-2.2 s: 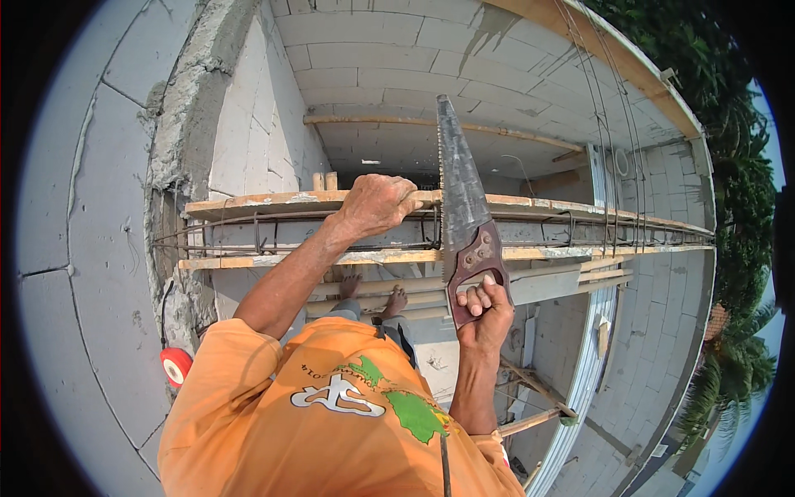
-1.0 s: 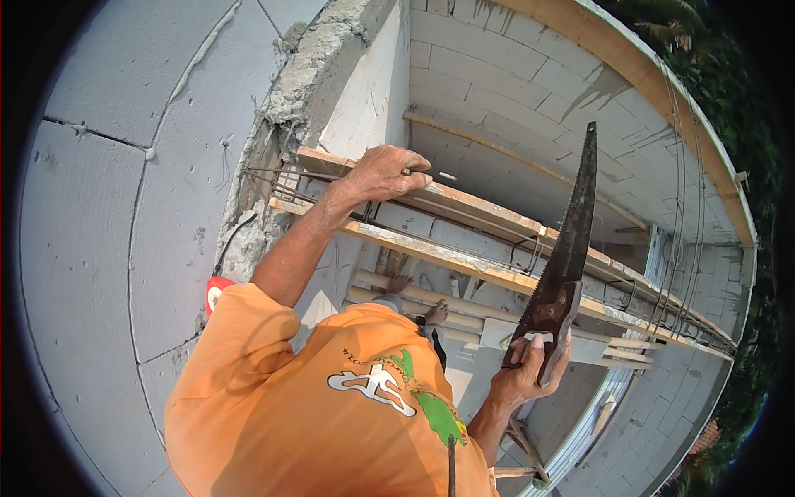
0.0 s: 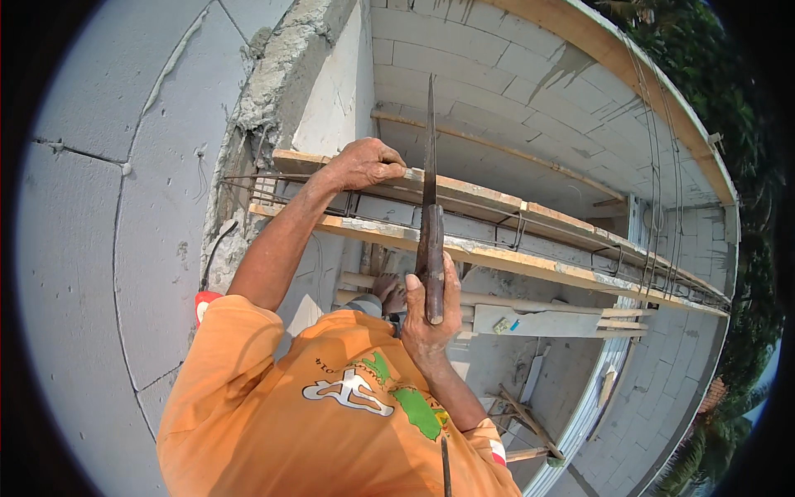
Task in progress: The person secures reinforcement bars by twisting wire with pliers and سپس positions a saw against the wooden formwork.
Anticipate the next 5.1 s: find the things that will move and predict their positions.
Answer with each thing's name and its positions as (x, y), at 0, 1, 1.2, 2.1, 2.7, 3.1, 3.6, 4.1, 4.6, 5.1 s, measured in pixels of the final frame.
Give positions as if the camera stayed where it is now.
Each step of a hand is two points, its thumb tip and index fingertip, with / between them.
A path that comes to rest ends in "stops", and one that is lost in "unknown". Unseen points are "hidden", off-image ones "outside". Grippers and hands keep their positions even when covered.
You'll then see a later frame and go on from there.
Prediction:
hand saw with brown wooden handle: (430, 201) (491, 191) (433, 185) (412, 179) (414, 185) (408, 273) (415, 171) (401, 276) (425, 185) (416, 173)
right hand: (411, 274)/(448, 250) (456, 256)/(493, 237) (414, 254)/(448, 232) (392, 245)/(425, 226) (401, 250)/(427, 227) (387, 354)/(423, 333) (407, 224)/(431, 203) (387, 352)/(416, 331) (415, 255)/(446, 230) (408, 235)/(431, 208)

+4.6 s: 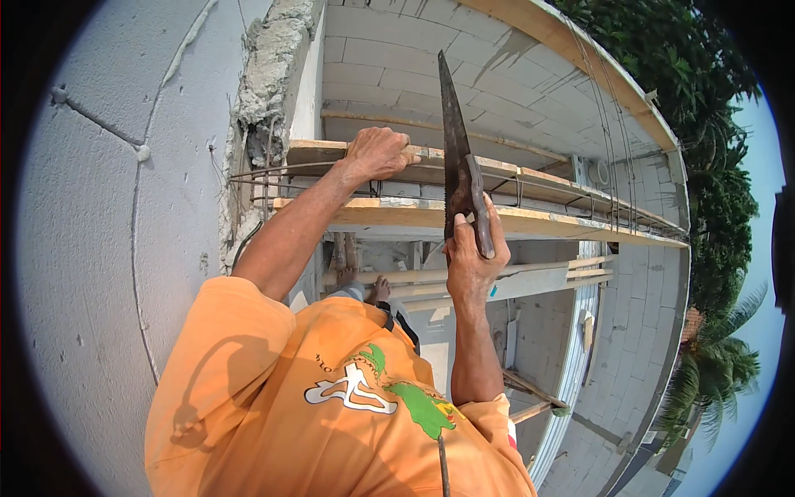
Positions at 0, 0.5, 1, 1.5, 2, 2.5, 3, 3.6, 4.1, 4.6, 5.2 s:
hand saw with brown wooden handle: (458, 157) (440, 149) (457, 240) (464, 182) (439, 162) (436, 187) (482, 225) (450, 156) (442, 143) stops
right hand: (461, 217)/(480, 192) (441, 204)/(456, 178) (469, 328)/(492, 297) (461, 253)/(485, 228) (433, 220)/(453, 195) (431, 250)/(452, 222) (477, 343)/(509, 318) (446, 220)/(465, 196) (445, 199)/(463, 175) (441, 202)/(457, 178) (445, 204)/(464, 177)

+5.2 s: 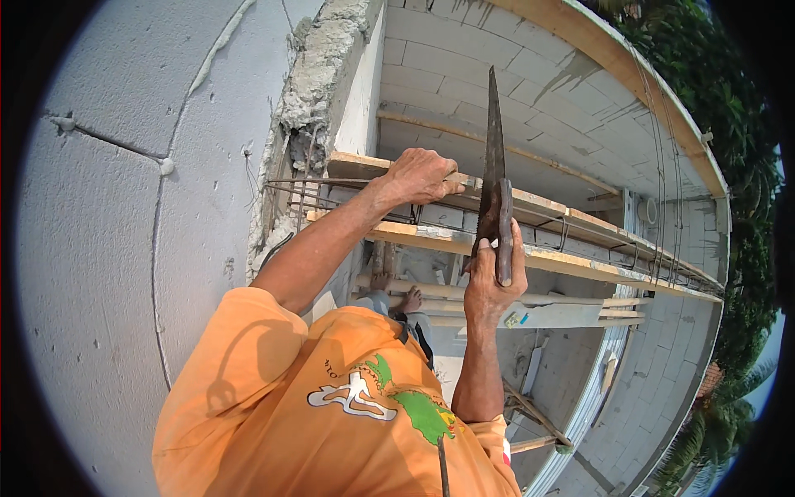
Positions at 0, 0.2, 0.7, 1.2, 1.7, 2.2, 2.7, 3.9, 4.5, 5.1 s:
hand saw with brown wooden handle: (494, 178) (483, 177) (480, 172) (470, 246) (502, 177) (482, 165) (476, 263) (469, 264) (479, 267) (481, 265)
right hand: (484, 241)/(508, 215) (476, 241)/(500, 214) (472, 233)/(495, 206) (459, 318)/(486, 292) (489, 243)/(517, 217) (473, 221)/(494, 195) (468, 343)/(495, 314) (457, 343)/(484, 315) (476, 349)/(498, 313) (477, 345)/(500, 324)

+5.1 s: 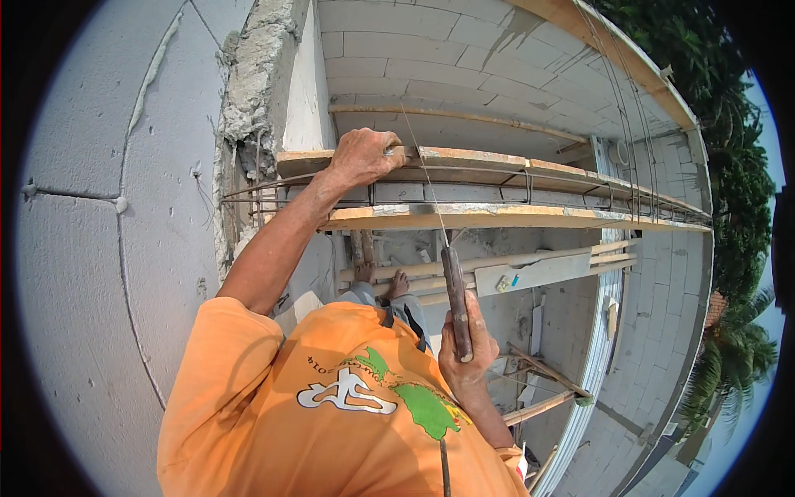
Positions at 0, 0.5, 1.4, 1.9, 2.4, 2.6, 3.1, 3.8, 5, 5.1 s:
hand saw with brown wooden handle: (442, 232) (457, 227) (523, 229) (442, 202) (432, 193) (427, 189) (427, 190) (432, 185) (576, 189) (597, 197)
left hand: (404, 156)/(392, 143) (405, 162)/(390, 143) (421, 146)/(421, 142) (404, 217)/(395, 188) (395, 218)/(393, 195) (399, 217)/(395, 195) (404, 216)/(400, 188) (404, 204)/(397, 193) (486, 165)/(471, 145) (485, 166)/(469, 146)
right hand: (458, 314)/(475, 287) (476, 313)/(498, 290) (510, 311)/(533, 292) (440, 286)/(464, 262) (430, 272)/(453, 247) (427, 268)/(449, 243) (426, 268)/(449, 244) (429, 263)/(455, 238) (570, 248)/(591, 226) (583, 252)/(600, 234)

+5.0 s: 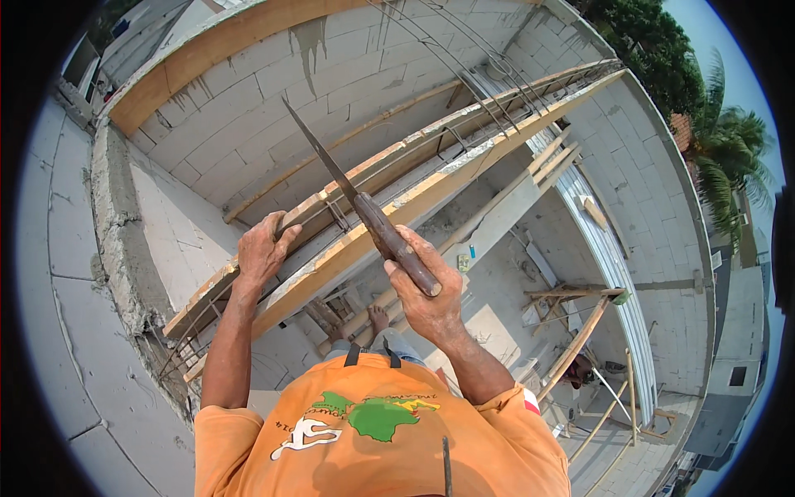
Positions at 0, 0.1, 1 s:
hand saw with brown wooden handle: (355, 199) (401, 176) (436, 159)
left hand: (299, 223)/(284, 212) (299, 224)/(283, 213) (314, 196)/(310, 195)
right hand: (393, 260)/(404, 220) (423, 245)/(435, 210) (460, 209)/(468, 184)

